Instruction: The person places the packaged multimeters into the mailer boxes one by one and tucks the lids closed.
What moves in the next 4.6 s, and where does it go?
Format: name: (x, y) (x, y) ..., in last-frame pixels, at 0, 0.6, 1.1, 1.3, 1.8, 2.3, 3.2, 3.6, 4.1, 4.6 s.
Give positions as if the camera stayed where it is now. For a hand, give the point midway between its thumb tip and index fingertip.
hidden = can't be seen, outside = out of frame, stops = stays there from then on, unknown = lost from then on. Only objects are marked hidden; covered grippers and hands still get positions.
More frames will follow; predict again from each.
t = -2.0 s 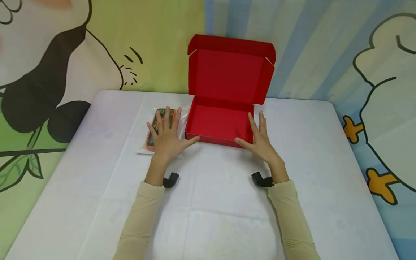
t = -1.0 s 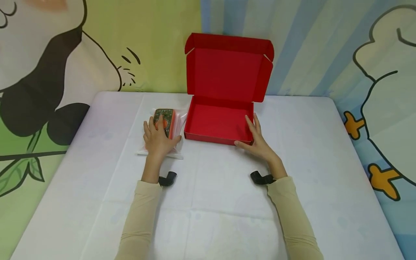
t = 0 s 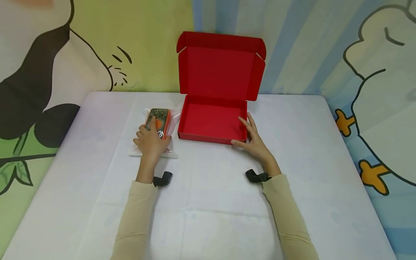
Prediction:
orange multimeter in plastic bag: (155, 129) (155, 129) (150, 128) (149, 127) (149, 123) (149, 123) (159, 124) (163, 124) (169, 125) (176, 125)
left hand: (158, 126) (157, 125) (151, 124) (150, 122) (151, 120) (151, 120) (161, 121) (166, 122) (172, 123) (180, 125)

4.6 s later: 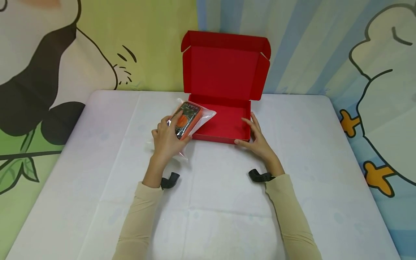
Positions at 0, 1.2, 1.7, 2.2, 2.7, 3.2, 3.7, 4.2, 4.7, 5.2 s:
orange multimeter in plastic bag: (180, 124) (189, 123) (192, 123) (195, 123) (199, 122) (202, 122) (209, 121) (213, 122) (215, 122) (217, 122)
left hand: (184, 124) (193, 125) (197, 124) (198, 123) (202, 124) (204, 124) (209, 124) (213, 124) (215, 124) (217, 123)

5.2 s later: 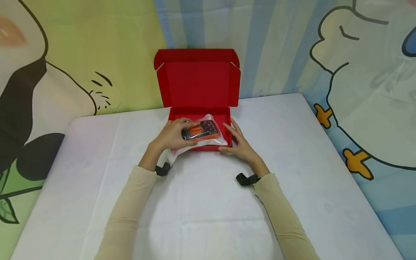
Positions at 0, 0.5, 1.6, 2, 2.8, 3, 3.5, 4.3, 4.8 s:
orange multimeter in plastic bag: (196, 131) (199, 131) (201, 130) (201, 129) (202, 128) (201, 129) (203, 128) stops

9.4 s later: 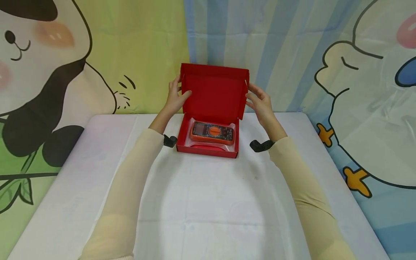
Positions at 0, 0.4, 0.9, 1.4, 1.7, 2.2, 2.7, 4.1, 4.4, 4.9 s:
red cardboard mailer box: (212, 116) (211, 115) (211, 116) (211, 116) (211, 117) (211, 118) (211, 119) (209, 125) (209, 127) (208, 130)
left hand: (183, 81) (180, 85) (183, 82) (181, 77) (179, 77) (179, 79) (179, 84) (174, 99) (175, 102) (175, 108)
right hand: (247, 87) (247, 89) (246, 89) (248, 85) (247, 84) (244, 85) (241, 88) (240, 105) (240, 108) (238, 117)

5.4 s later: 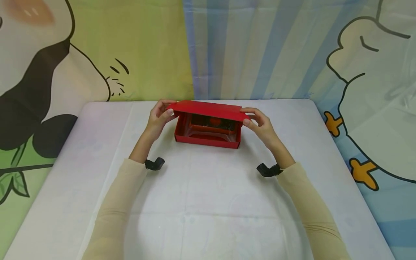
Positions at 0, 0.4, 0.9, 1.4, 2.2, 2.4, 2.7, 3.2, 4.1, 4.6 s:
left hand: (172, 105) (172, 110) (171, 117) (171, 126) (174, 137) (174, 138) (175, 139) (177, 140) stops
right hand: (242, 115) (240, 119) (239, 126) (238, 134) (236, 143) (235, 144) (235, 145) (235, 146) (238, 145) (240, 147)

